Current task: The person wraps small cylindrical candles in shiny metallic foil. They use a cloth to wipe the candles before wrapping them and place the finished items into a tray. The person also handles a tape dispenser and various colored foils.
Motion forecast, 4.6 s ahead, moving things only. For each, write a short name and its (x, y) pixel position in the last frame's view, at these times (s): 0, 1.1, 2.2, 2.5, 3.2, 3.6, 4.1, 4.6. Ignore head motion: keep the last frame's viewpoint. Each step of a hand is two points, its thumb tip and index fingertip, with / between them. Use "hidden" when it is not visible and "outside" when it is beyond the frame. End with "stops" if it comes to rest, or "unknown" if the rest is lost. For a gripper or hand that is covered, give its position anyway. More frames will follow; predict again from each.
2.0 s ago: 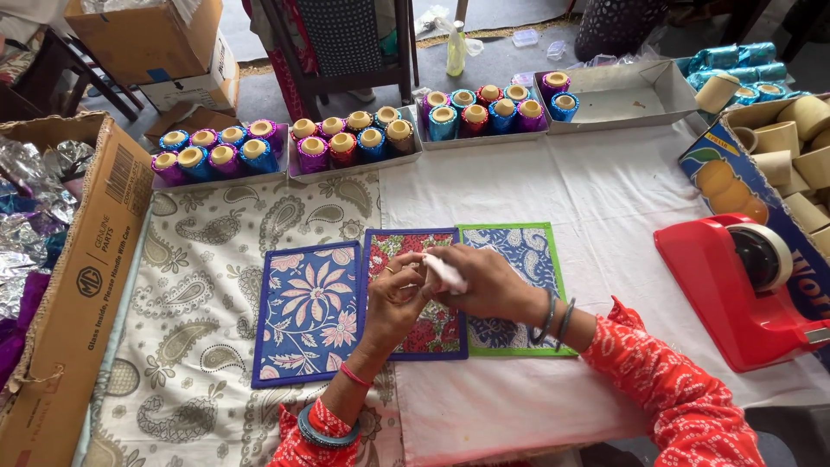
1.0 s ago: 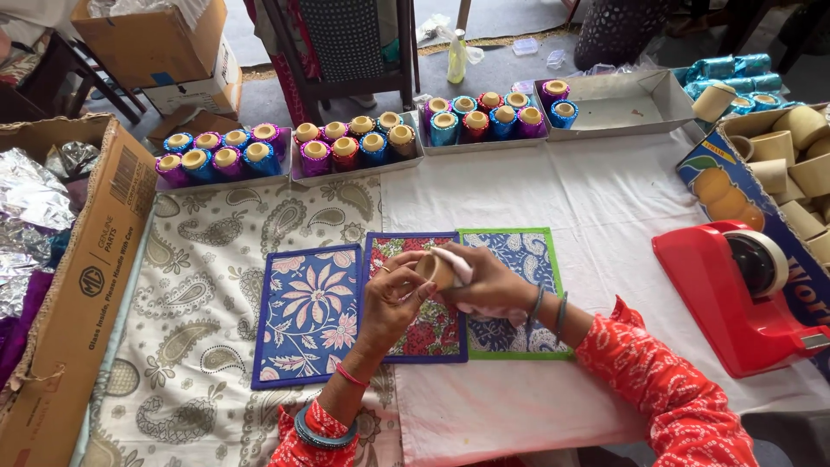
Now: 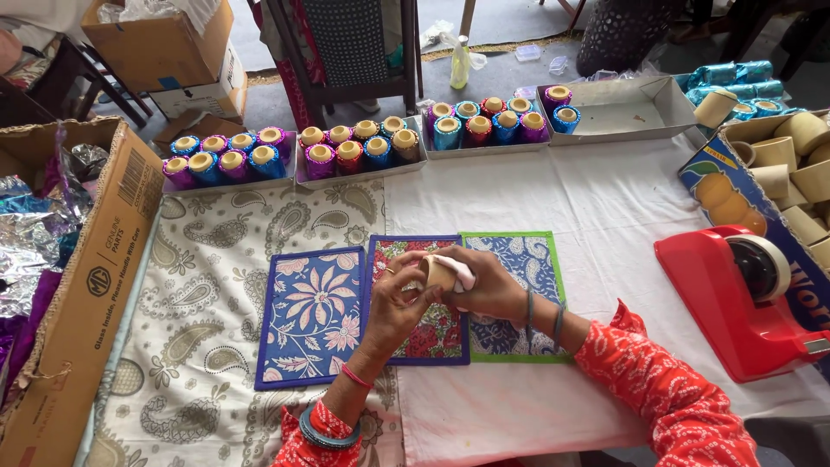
beige hollow cylindrical candle cup: (438, 274) (432, 280) (421, 288) (422, 275) (424, 281) (427, 272) (413, 280) (423, 263)
pale pink wiping cloth: (458, 272) (459, 278) (463, 291) (456, 285) (457, 285) (460, 283) (449, 289) (459, 290)
left hand: (443, 291)/(431, 290) (446, 293)/(423, 242) (395, 263)/(420, 270) (419, 271)/(420, 264) (422, 274)/(423, 268) (426, 275)/(420, 257) (388, 258)/(414, 274) (427, 274)/(417, 248)
right hand: (435, 302)/(428, 264) (445, 287)/(443, 279) (429, 308)/(438, 292) (438, 289)/(441, 287) (438, 284)/(438, 279) (445, 282)/(440, 273) (437, 311)/(423, 281) (445, 277)/(435, 257)

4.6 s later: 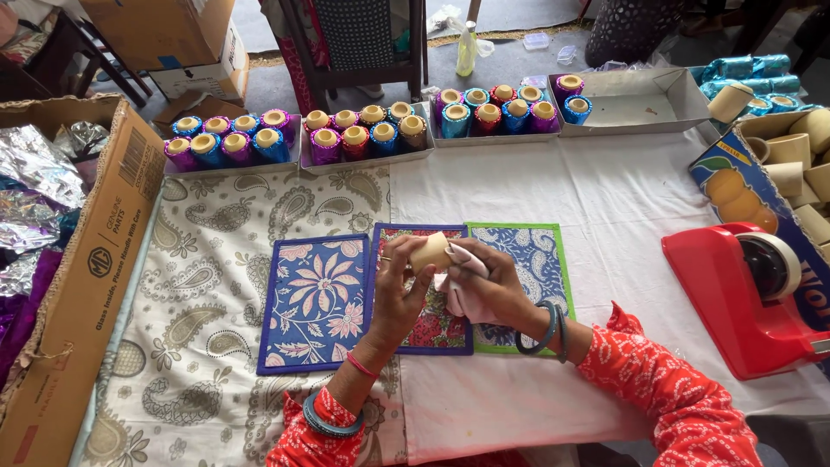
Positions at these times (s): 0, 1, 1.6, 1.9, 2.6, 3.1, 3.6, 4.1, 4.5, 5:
beige hollow cylindrical candle cup: (429, 254) (432, 256) hidden hidden (500, 230) stops
pale pink wiping cloth: (464, 283) (471, 285) (493, 246) (503, 249) (547, 264) (595, 278) stops
left hand: (434, 266)/(424, 239) (441, 273)/(433, 245) (438, 280)/(428, 254) (442, 286)/(434, 266) (450, 290)/(445, 268) (453, 289)/(449, 266) (451, 290)/(446, 265) (449, 291)/(447, 265) (451, 291)/(448, 266) (457, 289)/(453, 265)
right hand: (451, 269)/(442, 249) (453, 262)/(448, 260) (491, 241)/(495, 226) (489, 238)/(499, 226) (529, 239)/(537, 228) (645, 258)/(658, 232) outside outside outside outside

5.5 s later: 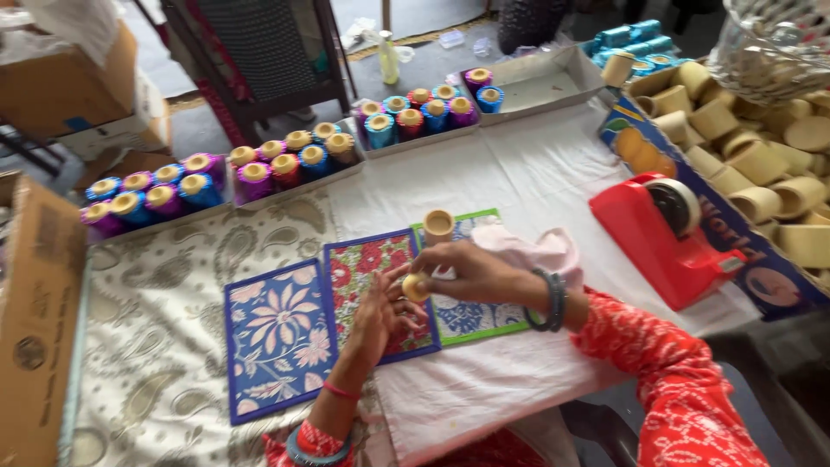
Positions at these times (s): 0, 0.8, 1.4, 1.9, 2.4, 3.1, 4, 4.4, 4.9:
pale pink wiping cloth: (532, 253) (519, 263) (456, 270) (460, 271) (459, 272) (426, 269) (434, 277) stops
small round cream candle piece: (415, 287) (387, 280) (394, 279) (401, 277) (406, 275) (409, 279) (415, 285) stops
left hand: (376, 274)/(410, 268) (371, 270)/(398, 260) (387, 275)/(408, 273) (396, 281)/(410, 265) (403, 282)/(417, 276) (404, 282)/(413, 275) (424, 293)/(425, 295) (424, 292)/(422, 288) (426, 298)/(427, 288)
right hand: (420, 287)/(410, 273) (473, 259)/(467, 246) (407, 308)/(397, 281) (421, 300)/(404, 280) (424, 301)/(408, 281) (429, 291)/(416, 273) (426, 297)/(412, 266) (431, 300)/(413, 272) (433, 299)/(412, 277)

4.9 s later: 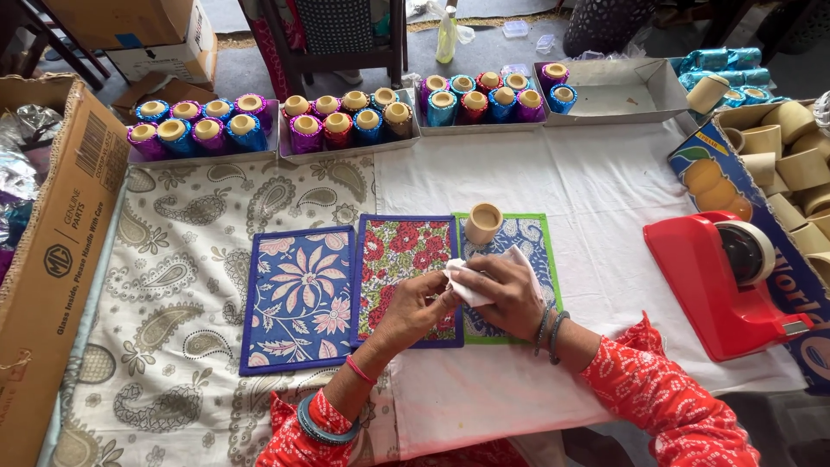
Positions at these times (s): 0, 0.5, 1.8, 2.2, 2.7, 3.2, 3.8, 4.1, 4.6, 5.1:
pale pink wiping cloth: (480, 279) (482, 279) (490, 276) (497, 277) (487, 287) (495, 284) (486, 291) stops
small round cream candle piece: (450, 283) (451, 284) (457, 284) (440, 266) (448, 275) (449, 277) stops
left hand: (460, 294)/(460, 283) (458, 292)/(460, 273) (455, 300)/(456, 264) (436, 273)/(446, 264) (456, 291)/(449, 259) (456, 293)/(453, 262) (444, 280)/(456, 280) (454, 285)/(460, 284) (452, 287)/(456, 291) (450, 283)/(453, 293)

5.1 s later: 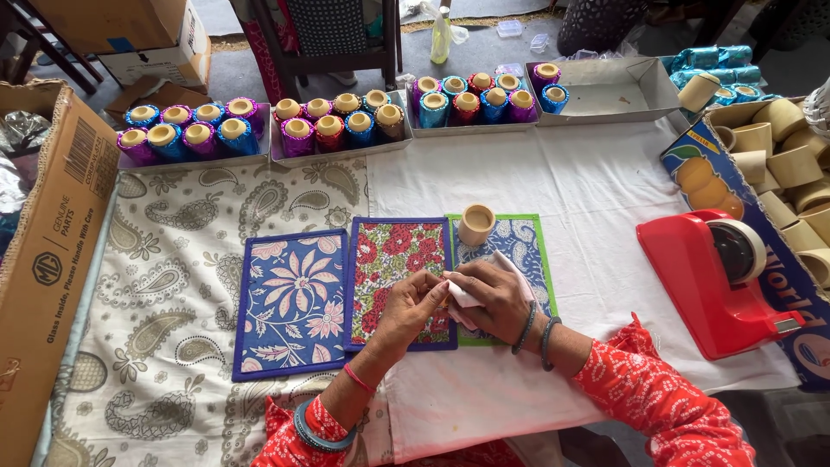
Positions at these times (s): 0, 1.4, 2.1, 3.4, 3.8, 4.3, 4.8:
pale pink wiping cloth: (476, 292) (491, 285) (479, 284) (472, 301) (471, 299) (539, 278) (595, 282)
left hand: (443, 284)/(447, 293) (431, 273)/(440, 266) (442, 283)/(436, 258) (451, 293)/(443, 291) (428, 275)/(433, 280) (423, 271)/(432, 283) (440, 286)/(445, 296)
right hand: (456, 307)/(446, 275) (453, 303)/(444, 278) (471, 271)/(462, 257) (456, 294)/(451, 268) (446, 296)/(449, 277) (503, 260)/(515, 226) (450, 315)/(445, 276)

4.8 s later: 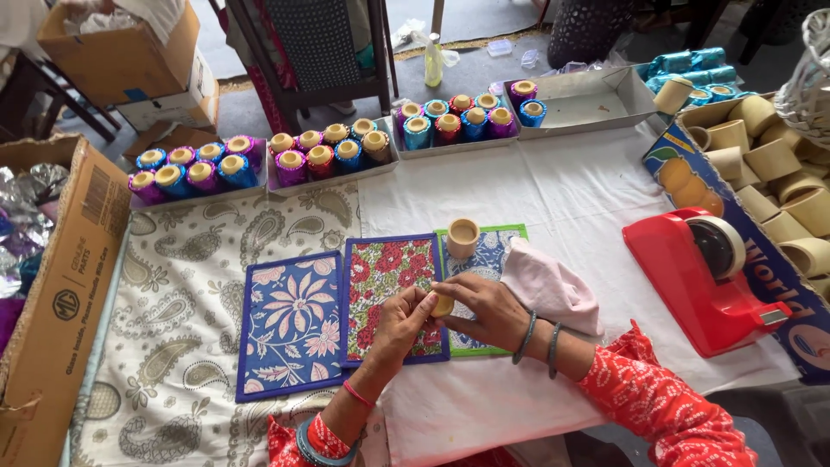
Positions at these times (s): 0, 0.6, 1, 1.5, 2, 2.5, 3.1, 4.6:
beige hollow cylindrical candle cup: (462, 237) (464, 234) (463, 238) (451, 236) (447, 245) stops
small round cream candle piece: (440, 304) (485, 226) (496, 214) (490, 234) (485, 240) stops
left hand: (432, 296)/(437, 305) (486, 258)/(456, 213) (483, 254)/(459, 222) (471, 252)/(448, 220) (330, 271)/(306, 237) outside outside outside
right hand: (441, 323)/(434, 285) (477, 245)/(486, 212) (488, 229)/(499, 201) (487, 245)/(491, 226) (488, 238)/(494, 213) (485, 239)/(491, 214) (483, 249)/(490, 226) (498, 258)/(505, 231)

